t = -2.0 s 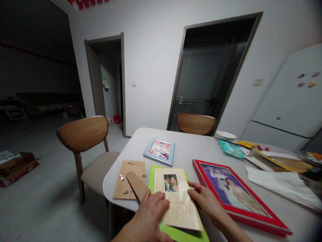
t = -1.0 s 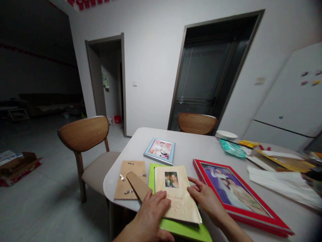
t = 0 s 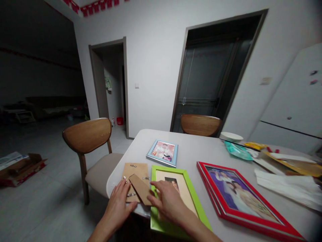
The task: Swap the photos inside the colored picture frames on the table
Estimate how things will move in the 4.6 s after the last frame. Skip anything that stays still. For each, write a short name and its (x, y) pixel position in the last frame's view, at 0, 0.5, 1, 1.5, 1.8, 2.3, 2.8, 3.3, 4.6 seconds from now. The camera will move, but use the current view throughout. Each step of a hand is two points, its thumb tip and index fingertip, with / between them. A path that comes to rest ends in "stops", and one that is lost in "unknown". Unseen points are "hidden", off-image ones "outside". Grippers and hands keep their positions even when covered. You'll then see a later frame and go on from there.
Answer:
green picture frame: (176, 200) (176, 200) (176, 200) (174, 193) (172, 191) (168, 187) (169, 193) (167, 193) (171, 191)
brown backing board of green frame: (136, 182) (139, 170) (177, 198) (174, 193) (172, 189) (168, 186) (168, 192) (167, 191) (170, 188)
left hand: (133, 201)/(132, 183) (136, 191)/(132, 172) (178, 226)/(172, 200) (174, 234)/(171, 212) (172, 227)/(167, 209) (169, 222)/(165, 206) (168, 225)/(164, 207) (169, 225)/(164, 202) (170, 224)/(165, 209)
right hand: (151, 195)/(151, 184) (151, 186)/(146, 174) (193, 218)/(188, 205) (184, 210)/(181, 198) (181, 207)/(178, 197) (175, 220)/(168, 210) (181, 188)/(179, 188) (181, 186)/(180, 191) (161, 186)/(161, 193)

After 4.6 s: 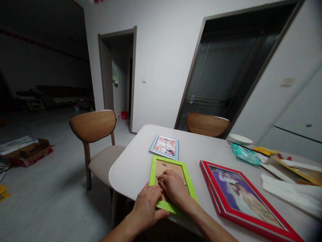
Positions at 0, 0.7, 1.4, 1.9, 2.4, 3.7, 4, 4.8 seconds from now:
green picture frame: (172, 184) (171, 184) (171, 189) (178, 168) (226, 170) (244, 192) stops
brown backing board of green frame: (172, 182) (170, 181) (170, 187) (178, 160) hidden hidden hidden hidden
photo with cream insert of green frame: hidden hidden hidden hidden (224, 168) (243, 191) stops
light blue picture frame: (165, 147) (165, 147) (165, 147) (165, 147) (165, 147) (170, 159) (165, 175) (178, 187)
pink photo with cream insert: (165, 146) (165, 146) (165, 146) (165, 146) (165, 146) (170, 157) (166, 174) hidden
left hand: (168, 214)/(164, 200) (168, 215)/(163, 200) (168, 224)/(166, 198) (173, 193)/(172, 188) (211, 181)/(195, 160) (178, 184)/(174, 172) (173, 202)/(175, 198) (160, 185)/(158, 175)
right hand: (161, 179)/(161, 185) (159, 177)/(157, 181) (166, 162)/(168, 164) unknown

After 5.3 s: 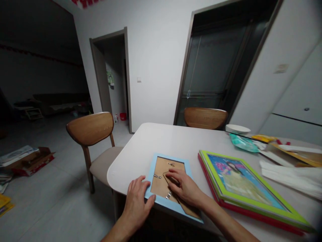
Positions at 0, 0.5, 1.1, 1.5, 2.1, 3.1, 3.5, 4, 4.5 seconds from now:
brown backing board of blue frame: (171, 183) (166, 179) (170, 178) (171, 181) (171, 181) (170, 179) (169, 171) (144, 166) (135, 171)
left hand: (153, 195)/(153, 184) (161, 209)/(159, 197) (160, 208)/(157, 198) (161, 208)/(157, 197) (161, 210)/(158, 199) (160, 198)/(158, 181) (162, 194)/(158, 172) (133, 169)/(130, 162) (127, 174)/(127, 164)
right hand: (171, 185)/(165, 177) (168, 193)/(164, 193) (157, 171)/(156, 173) (187, 179)/(182, 176) (175, 165)/(173, 166) (176, 184)/(172, 174) (178, 178)/(174, 171) (190, 168)/(194, 163) (192, 177)/(191, 166)

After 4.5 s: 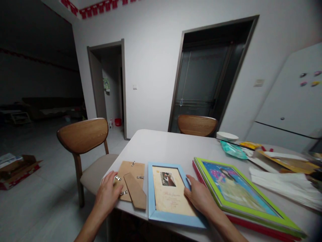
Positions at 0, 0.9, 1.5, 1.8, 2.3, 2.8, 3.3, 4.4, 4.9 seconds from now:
brown backing board of blue frame: (131, 182) (123, 181) (123, 181) (123, 181) (123, 181) (123, 181) (123, 181) (122, 183) (169, 192)
pink photo with cream insert: (170, 190) (159, 167) (151, 185) (153, 185) (158, 168) (179, 192) (171, 191) (171, 192) hidden
left hand: (122, 185)/(121, 174) (155, 184)/(156, 168) (132, 199)/(136, 185) (142, 199)/(151, 185) (145, 173)/(147, 169) (166, 222)/(166, 202) (165, 235)/(167, 218) (122, 204)/(122, 187) (169, 218)/(167, 200)
right hand: (188, 187)/(187, 175) (186, 179)/(187, 165) (189, 193)/(186, 181) (173, 191)/(169, 183) (173, 170)/(165, 170) (187, 176)/(184, 166) (177, 176)/(174, 169) (135, 196)/(131, 180) (187, 205)/(179, 196)

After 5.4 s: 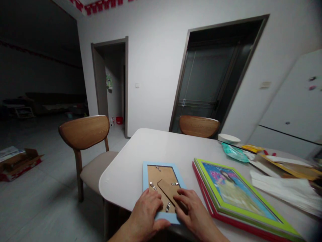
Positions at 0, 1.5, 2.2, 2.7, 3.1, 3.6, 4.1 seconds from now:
light blue picture frame: (164, 190) (161, 188) (158, 187) (160, 191) (159, 189) (160, 190) (180, 168)
brown backing board of blue frame: (164, 189) (159, 187) (153, 183) (155, 187) (155, 186) (158, 187) hidden
left hand: (168, 225)/(164, 211) (155, 220)/(155, 205) (156, 221)/(155, 206) (155, 224)/(154, 205) (154, 224)/(155, 201) (160, 228)/(165, 207) (178, 171)/(169, 161)
right hand: (178, 206)/(172, 198) (171, 185)/(167, 183) (150, 188)/(147, 188) (156, 172)/(153, 171) (158, 166)/(158, 168) (170, 166)/(168, 164) (193, 180)/(186, 173)

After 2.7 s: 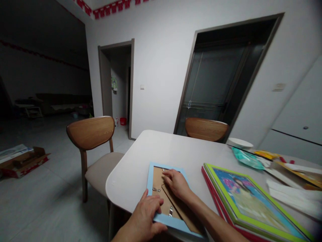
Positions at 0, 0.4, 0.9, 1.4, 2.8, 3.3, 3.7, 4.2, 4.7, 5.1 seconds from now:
green picture frame: (248, 202) (248, 202) (248, 202) (248, 202) (179, 172) (177, 173) (177, 173) (178, 173) (191, 177) (191, 177)
light blue picture frame: (171, 197) (169, 195) (169, 196) (190, 174) (179, 157) (179, 159) (179, 159) (179, 157) (185, 158) (185, 158)
pink photo with cream insert: hidden hidden hidden (192, 171) (179, 155) (178, 158) (178, 158) (179, 155) (187, 156) (187, 156)
red picture frames: (221, 212) (221, 212) (221, 212) (221, 212) (180, 178) (177, 179) (177, 179) (178, 178) (191, 182) (191, 182)
left hand: (166, 232)/(164, 212) (164, 232)/(164, 207) (170, 237)/(175, 215) (194, 178)/(182, 166) (166, 165)/(168, 155) unknown
right hand: (164, 176)/(160, 175) (166, 170)/(166, 172) (180, 171)/(177, 168) (209, 188)/(199, 179) (197, 165)/(190, 167) (200, 172)/(195, 170) unknown

